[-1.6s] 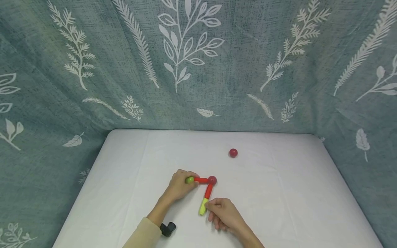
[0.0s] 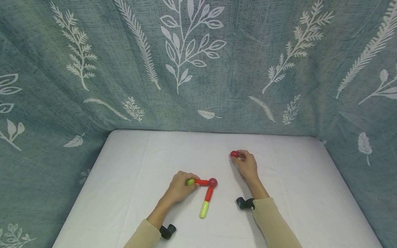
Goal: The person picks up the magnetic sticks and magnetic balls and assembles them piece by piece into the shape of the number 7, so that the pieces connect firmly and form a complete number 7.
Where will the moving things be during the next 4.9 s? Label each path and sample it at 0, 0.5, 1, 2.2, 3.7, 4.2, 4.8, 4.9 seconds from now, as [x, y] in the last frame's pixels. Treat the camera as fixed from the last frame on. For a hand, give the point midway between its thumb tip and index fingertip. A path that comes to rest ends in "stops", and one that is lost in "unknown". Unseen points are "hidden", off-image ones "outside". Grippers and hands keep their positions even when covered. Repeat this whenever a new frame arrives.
red magnetic ball: [234, 155] [233, 160] [221, 191] [197, 218] [196, 219] [195, 219] [199, 217] [202, 216]
left hand: [204, 181] [204, 180] [204, 181] [203, 179] [200, 216] [199, 217] [198, 206] [196, 197]
right hand: [238, 153] [236, 158] [224, 188] [202, 214] [209, 201] [208, 199] [210, 196] [211, 195]

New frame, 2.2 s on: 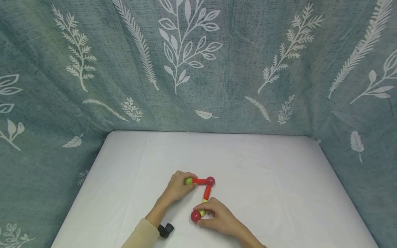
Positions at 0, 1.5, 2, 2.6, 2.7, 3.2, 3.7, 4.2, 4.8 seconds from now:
yellow-green magnetic stick: [203, 208] [203, 207] [201, 204] [203, 203] [204, 202] [205, 198] [205, 199] [207, 192] [207, 183]
red magnetic ball: [195, 216] [194, 217] [194, 217] [198, 215] [200, 215] [200, 210] [200, 211] [202, 204] [203, 193]
red stick and ball assembly with green ball: [202, 182] [202, 182] [204, 180] [204, 178] [204, 178] [206, 176] [206, 176] [206, 170] [209, 163]
left hand: [201, 179] [199, 214] [198, 215] [197, 205] [195, 196] [195, 176] [198, 172] [199, 166] [201, 159]
right hand: [200, 213] [207, 200] [206, 197] [208, 195] [209, 194] [215, 187] [213, 190] [214, 183] [215, 175]

